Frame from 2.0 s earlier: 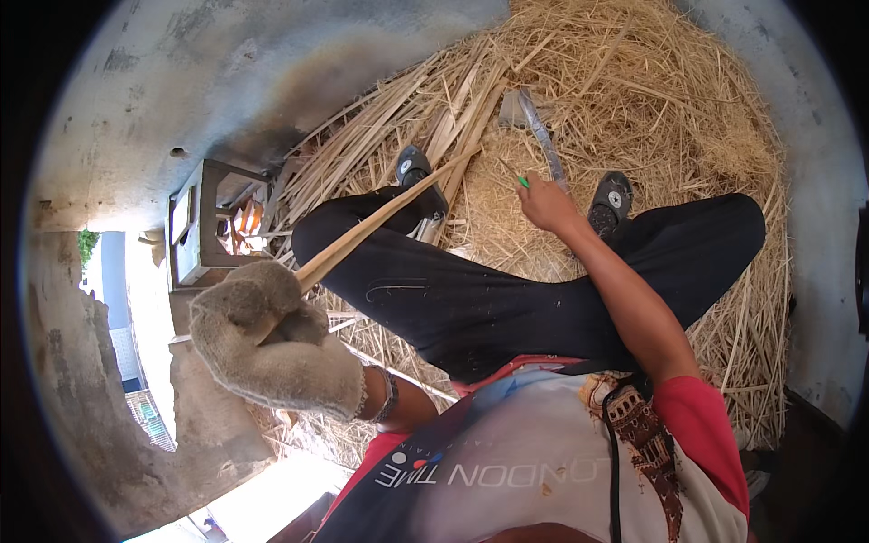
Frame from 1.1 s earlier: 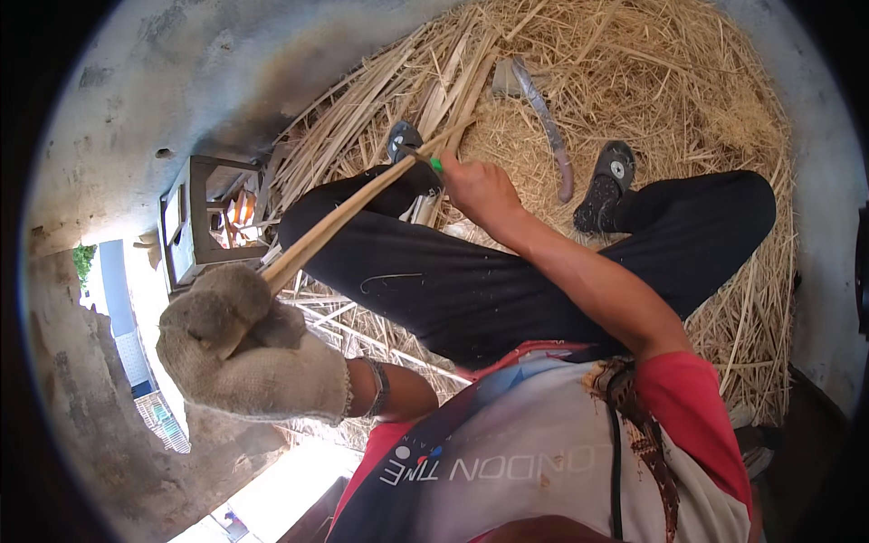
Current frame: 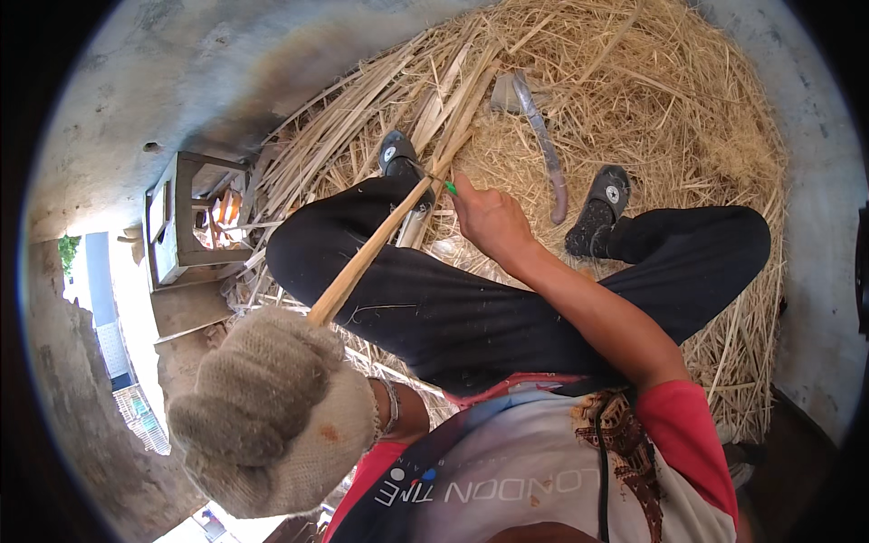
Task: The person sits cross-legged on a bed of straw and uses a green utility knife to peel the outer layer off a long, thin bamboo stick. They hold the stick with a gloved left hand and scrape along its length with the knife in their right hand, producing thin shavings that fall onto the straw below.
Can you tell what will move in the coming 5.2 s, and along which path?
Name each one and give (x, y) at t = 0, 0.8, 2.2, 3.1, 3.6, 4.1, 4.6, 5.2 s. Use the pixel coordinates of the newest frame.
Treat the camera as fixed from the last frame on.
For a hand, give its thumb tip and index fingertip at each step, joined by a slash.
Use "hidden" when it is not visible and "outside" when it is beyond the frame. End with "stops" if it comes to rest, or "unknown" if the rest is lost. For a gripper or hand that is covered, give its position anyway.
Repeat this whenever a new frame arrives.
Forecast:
long thin bamboo stick: (376, 242) (346, 235) (356, 233) (362, 275) (368, 324) (396, 339) (391, 324) (403, 311)
green-handled utility knife: (449, 187) (448, 169) (430, 182) (418, 268) (406, 287) (437, 242) (408, 279) (469, 224)
left hand: (183, 423)/(218, 384) (157, 367)/(221, 399) (185, 433)/(177, 368) (247, 441)/(267, 395) (292, 430)/(319, 390) (290, 433)/(324, 398) (276, 429)/(311, 399) (292, 423)/(329, 399)
right hand: (457, 197)/(466, 192) (459, 183)/(465, 176) (437, 191)/(449, 192) (421, 283)/(430, 273) (409, 302)/(424, 295) (456, 260)/(469, 255) (422, 278)/(437, 272) (471, 245)/(483, 241)

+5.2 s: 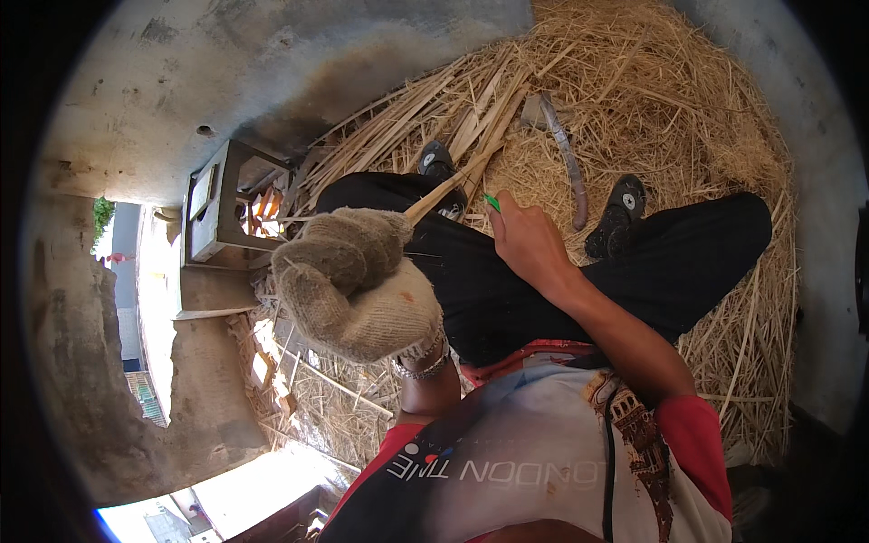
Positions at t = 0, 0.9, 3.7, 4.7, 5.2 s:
long thin bamboo stick: (439, 194) (421, 193) hidden hidden (415, 171)
green-handled utility knife: (493, 202) (480, 196) (467, 212) (451, 201) (518, 183)
left hand: (324, 284)/(361, 277) (346, 277)/(384, 281) unknown
right hand: (494, 219)/(504, 218) (474, 209)/(486, 210) (468, 234)/(476, 225) (459, 218)/(467, 211) (513, 199)/(517, 194)

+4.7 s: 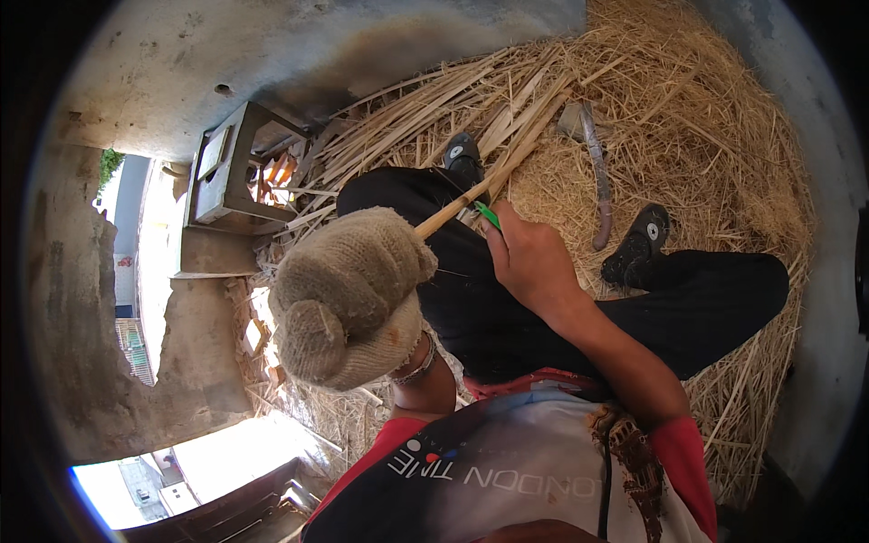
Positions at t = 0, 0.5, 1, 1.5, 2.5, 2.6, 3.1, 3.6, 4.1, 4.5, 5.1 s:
long thin bamboo stick: hidden (474, 202) (469, 204) (469, 204) (453, 190) (453, 192) (445, 186) (454, 180) (434, 182) (445, 181) (437, 173)
green-handled utility knife: (489, 214) (554, 198) (492, 234) (493, 222) (494, 198) (490, 212) (489, 184) (532, 176) (488, 188) (477, 193) (490, 177)
right hand: (495, 234)/(504, 228) (546, 214)/(551, 209) (489, 254)/(506, 250) (490, 241)/(501, 238) (499, 220)/(511, 218) (499, 221)/(509, 219) (503, 211)/(511, 209) (528, 194)/(535, 193) (492, 208)/(503, 206) (491, 207)/(501, 207) (495, 196)/(505, 190)

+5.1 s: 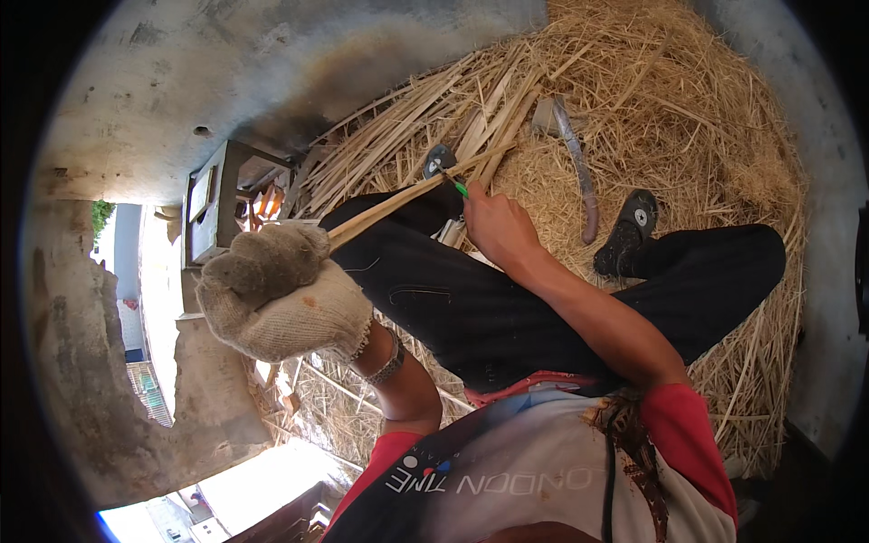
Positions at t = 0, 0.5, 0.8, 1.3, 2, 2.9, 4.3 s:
long thin bamboo stick: (395, 202) (414, 198) (401, 201) (409, 199) (411, 204) (407, 197) (436, 186)
green-handled utility knife: (462, 189) (476, 176) (465, 193) (489, 187) (478, 198) (484, 189) (542, 156)
left hand: (201, 300)/(220, 251) (222, 315)/(243, 256) (207, 317)/(231, 253) (214, 311)/(235, 257) (231, 302)/(240, 250) (223, 261)/(235, 222) (221, 308)/(229, 235)
right hand: (470, 207)/(479, 199) (477, 189)/(487, 189) (473, 203)/(483, 204) (489, 201)/(499, 198) (488, 205)/(496, 203) (488, 200)/(498, 197) (537, 170)/(544, 172)

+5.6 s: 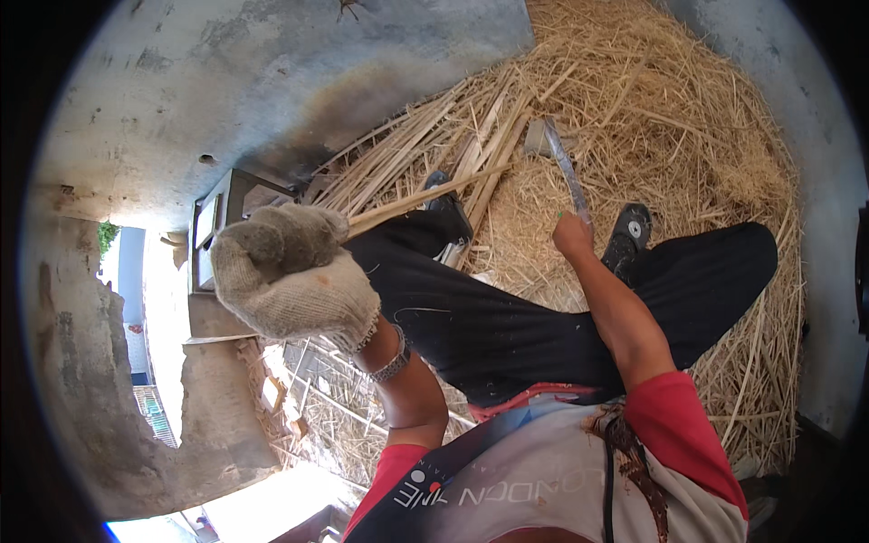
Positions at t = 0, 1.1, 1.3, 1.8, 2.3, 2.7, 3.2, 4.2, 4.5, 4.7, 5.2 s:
long thin bamboo stick: (409, 202) (385, 216) (414, 219) (401, 208) (384, 207) (413, 222) (412, 240) (416, 238) (416, 234) (415, 242) (413, 244)
green-handled utility knife: hidden (471, 208) (475, 208) (487, 209) (484, 196) (542, 183) (493, 220) (518, 218) (510, 215) (501, 212) (501, 214)
left hand: (217, 248)/(258, 230) (177, 224)/(224, 236) (194, 222)/(248, 221) (173, 245)/(216, 212) (207, 187)/(228, 224) (190, 241)/(228, 217) (222, 333)/(223, 283) (236, 316)/(222, 281) (206, 319)/(221, 271) (215, 333)/(233, 282) (210, 365)/(213, 299)
right hand: (550, 225)/(554, 218) (483, 214)/(487, 211) (543, 232)/(545, 234) (483, 214)/(495, 218) (512, 213)/(514, 213) (543, 193)/(550, 190) (501, 237)/(507, 232) (517, 226)/(525, 226) (530, 235)/(537, 234) (507, 225)/(511, 224) (512, 227)/(517, 226)

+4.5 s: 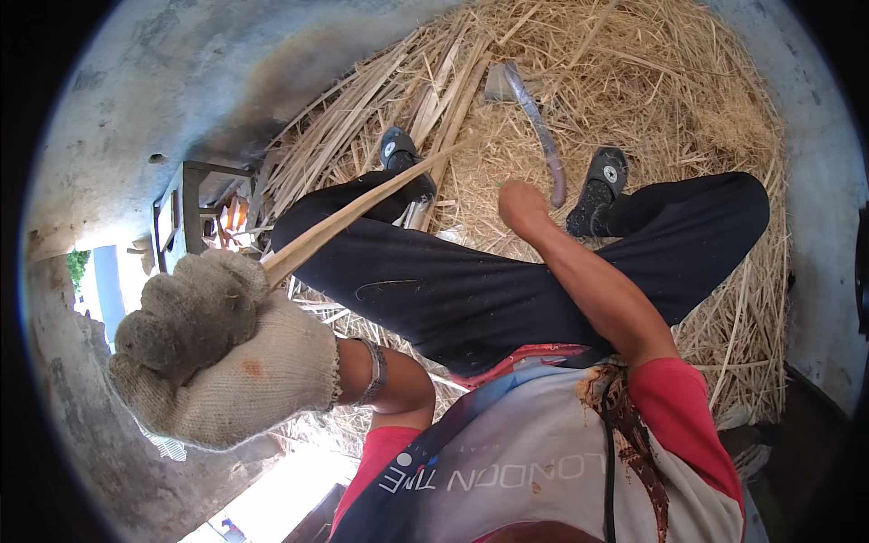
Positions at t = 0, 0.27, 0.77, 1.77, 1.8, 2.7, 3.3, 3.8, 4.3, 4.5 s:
long thin bamboo stick: (352, 212) (352, 222) (355, 221) (400, 246) (401, 244) (392, 245) (382, 250) (371, 239) (389, 247) (398, 240)
green-handled utility knife: (470, 168) (459, 166) (459, 168) (440, 274) (434, 292) (451, 207) (474, 186) (496, 154) (445, 235) (455, 215)
left hand: (142, 366)/(145, 307) (155, 379)/(157, 318) (164, 411)/(151, 335) (265, 417)/(239, 374) (268, 411)/(241, 369) (242, 428)/(222, 361) (209, 407)/(219, 355) (253, 442)/(204, 374) (251, 436)/(205, 375) (248, 415)/(206, 351)
right hand: (495, 187)/(502, 185) (467, 179)/(472, 177) (473, 181)/(479, 180) (439, 287)/(451, 275) (432, 307)/(444, 293) (452, 220)/(463, 213) (469, 187)/(478, 184) (490, 159)/(504, 169) (446, 245)/(462, 242) (457, 227)/(472, 224)

